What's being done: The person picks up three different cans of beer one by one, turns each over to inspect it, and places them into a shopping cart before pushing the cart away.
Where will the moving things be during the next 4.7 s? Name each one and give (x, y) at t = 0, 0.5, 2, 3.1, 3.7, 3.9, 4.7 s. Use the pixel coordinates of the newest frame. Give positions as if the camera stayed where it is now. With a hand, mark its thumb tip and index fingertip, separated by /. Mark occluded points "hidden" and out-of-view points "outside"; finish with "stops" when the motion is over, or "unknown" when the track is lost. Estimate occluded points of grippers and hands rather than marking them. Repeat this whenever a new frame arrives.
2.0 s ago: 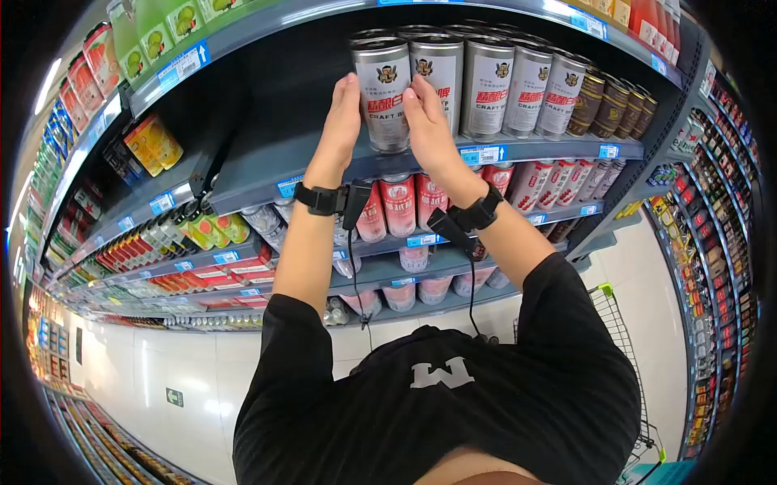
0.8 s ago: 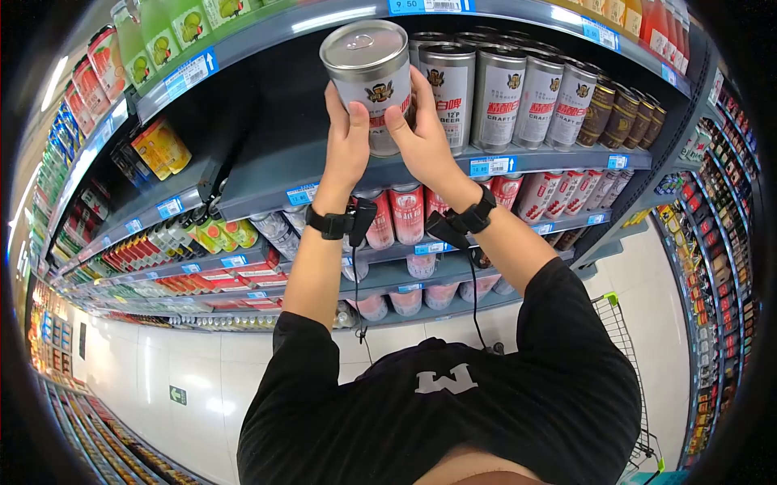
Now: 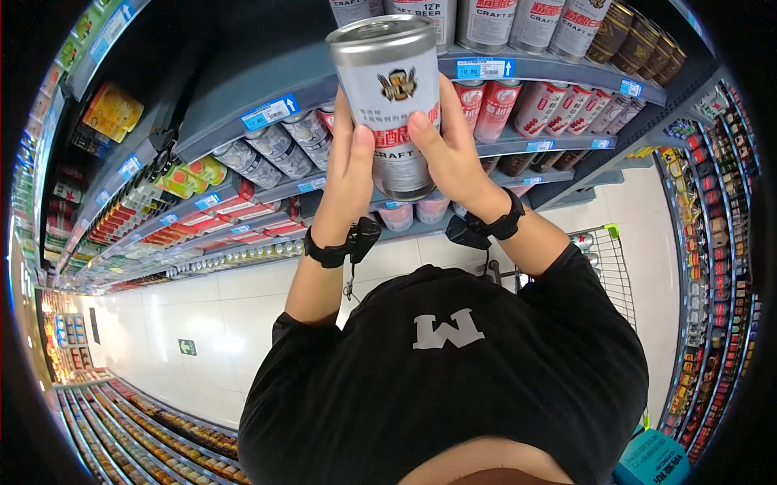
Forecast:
large silver craft beer can with white label: (391, 109) (389, 115) (418, 110) (414, 121) (406, 141) (406, 150) (426, 137)
left hand: (345, 121)/(354, 84) (346, 111)/(360, 90) (438, 166)/(378, 99) (436, 194)/(390, 117) (417, 216)/(399, 136) (360, 198)/(442, 167) (385, 148)/(432, 159)
right hand: (409, 119)/(417, 66) (416, 93)/(397, 79) (410, 112)/(441, 63) (407, 179)/(449, 74) (419, 186)/(451, 66) (443, 148)/(416, 89) (437, 106)/(418, 104)

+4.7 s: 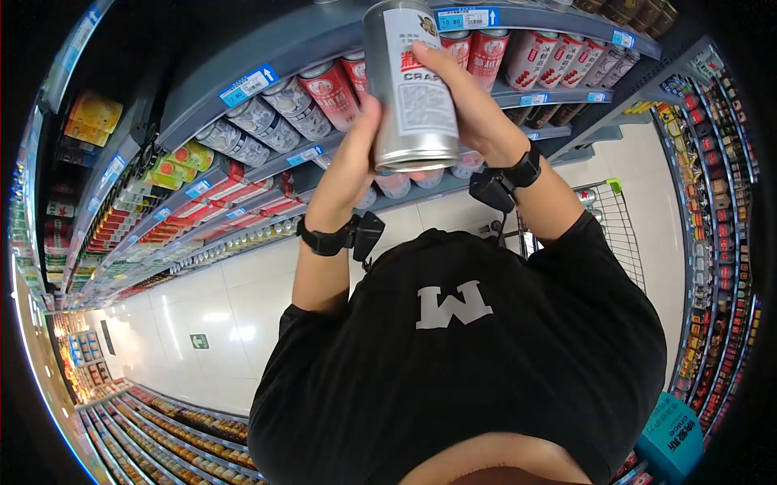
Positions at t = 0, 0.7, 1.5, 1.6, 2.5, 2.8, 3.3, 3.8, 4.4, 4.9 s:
large silver craft beer can with white label: (409, 85) (537, 164) (642, 232) (650, 227) (671, 200) (673, 205) (660, 178) (662, 205) (682, 200) (681, 214)
left hand: (365, 98)/(419, 108) (501, 136)/(510, 172) (642, 200)/(658, 242) (647, 195)/(665, 235) (669, 158)/(688, 212) (671, 165)/(672, 232) (661, 148)/(679, 210) (670, 173)/(669, 225) (683, 169)/(702, 206) (686, 178)/(707, 229)
right hand: (417, 50)/(398, 55) (563, 148)/(536, 134) (668, 213)/(648, 208) (682, 220)/(666, 212) (695, 200)/(683, 201) (695, 195)/(678, 191) (690, 196)/(660, 179) (692, 187)/(668, 176) (706, 206)/(689, 186) (708, 212)/(688, 193)

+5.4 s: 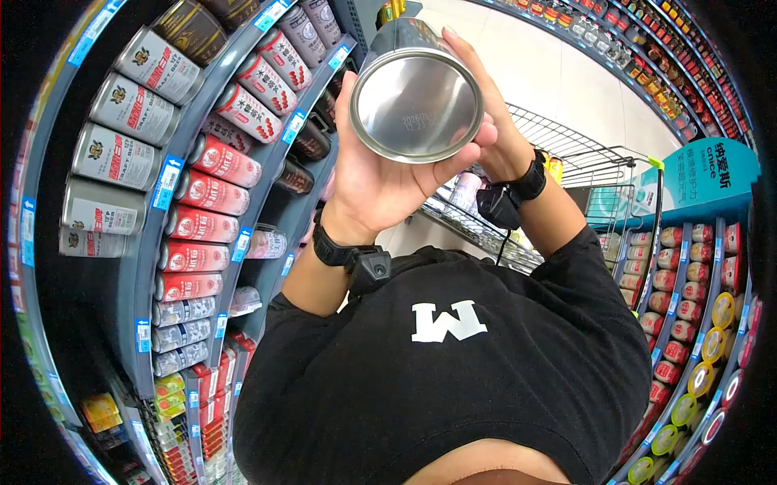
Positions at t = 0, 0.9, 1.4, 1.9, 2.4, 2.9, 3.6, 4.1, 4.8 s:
large silver craft beer can with white label: (414, 93) (503, 131) (469, 155) (447, 181) (443, 186) (445, 183) (440, 168) (440, 168) hidden
left hand: (346, 79)/(455, 78) (506, 161)/(473, 127) (479, 165)/(471, 161) (445, 194)/(437, 194) (442, 195)/(437, 196) (442, 190)/(429, 189) (422, 140)/(418, 140) (351, 214)/(350, 217) (168, 288)/(171, 278)
right hand: (455, 36)/(413, 57) (510, 121)/(506, 122) (467, 147)/(474, 154) (446, 170)/(453, 174) (436, 176)/(452, 184) (443, 177)/(462, 177) (484, 176)/(487, 176) (448, 171)/(448, 169) (169, 203)/(162, 185)

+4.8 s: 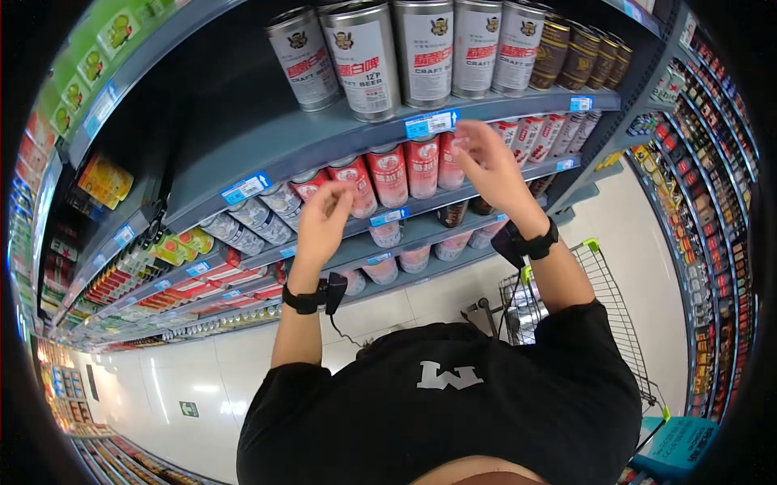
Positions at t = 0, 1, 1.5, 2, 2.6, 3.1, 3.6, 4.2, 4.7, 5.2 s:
large silver craft beer can with white label: (363, 63) (350, 62) (349, 62) (349, 56) (422, 194) (437, 208) (442, 201) stops
left hand: (349, 194)/(356, 190) (345, 63)/(326, 60) (353, 70)/(322, 55) (382, 114)/(313, 64) (422, 206)/(395, 169) (420, 208)/(413, 190) (460, 247)/(424, 195) (438, 238)/(467, 220) (451, 238)/(436, 203) (460, 234)/(430, 192)
right hand: (455, 151)/(457, 129) (367, 88)/(393, 47) (360, 81)/(385, 41) (379, 108)/(404, 34) (438, 207)/(449, 152) (453, 182)/(433, 170) (439, 194)/(460, 141) (456, 183)/(449, 144) (460, 181)/(471, 132) (444, 182)/(463, 139)

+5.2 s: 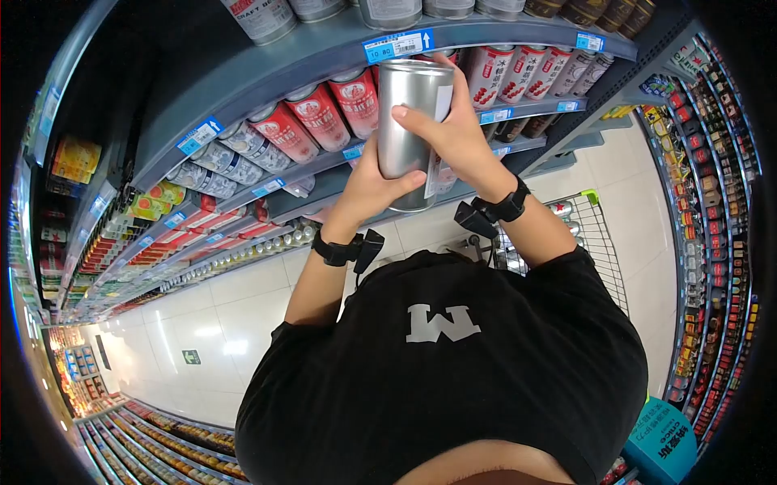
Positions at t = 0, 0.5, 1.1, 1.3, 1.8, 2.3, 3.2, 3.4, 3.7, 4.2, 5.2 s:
large silver craft beer can with white label: (413, 133) (410, 138) (402, 130) (396, 129) (412, 136) (418, 146) (434, 140) (434, 137) (428, 129) (413, 163) (536, 226)
left hand: (424, 174)/(395, 124) (381, 160)/(435, 149) (389, 147)/(402, 133) (366, 139)/(417, 139) (377, 137)/(414, 141) (388, 114)/(439, 131) (401, 133)/(430, 151) (437, 174)/(414, 137) (432, 201)/(402, 123) (409, 193)/(390, 130) (503, 266)/(521, 203)
right hand: (399, 112)/(433, 63) (427, 101)/(403, 92) (417, 89)/(413, 76) (417, 94)/(404, 85) (441, 92)/(404, 103) (449, 117)/(417, 125) (448, 103)/(426, 113) (440, 111)/(441, 102) (428, 153)/(445, 87) (406, 216)/(407, 105) (516, 237)/(570, 217)

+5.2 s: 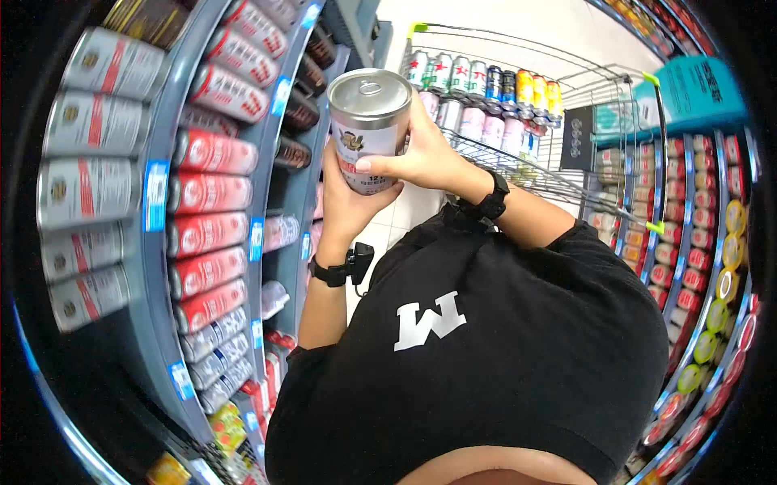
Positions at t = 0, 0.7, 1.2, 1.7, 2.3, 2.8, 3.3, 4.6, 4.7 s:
large silver craft beer can with white label: (370, 131) (485, 69) (455, 96) (427, 103) (416, 106) (428, 114) (437, 114) (437, 115) (439, 108)
left hand: (400, 185)/(343, 134) (497, 100)/(468, 68) (467, 111)/(441, 98) (436, 118)/(415, 112) (422, 120)/(396, 113) (437, 124)/(419, 122) (442, 115)/(442, 118) (443, 110)/(444, 112) (437, 106)/(434, 108)
right hand: (364, 166)/(380, 85) (486, 52)/(497, 51) (452, 73)/(460, 79) (425, 80)/(424, 85) (413, 86)/(414, 90) (425, 94)/(433, 101) (428, 102)/(454, 107) (435, 99)/(453, 107) (445, 87)/(454, 102)

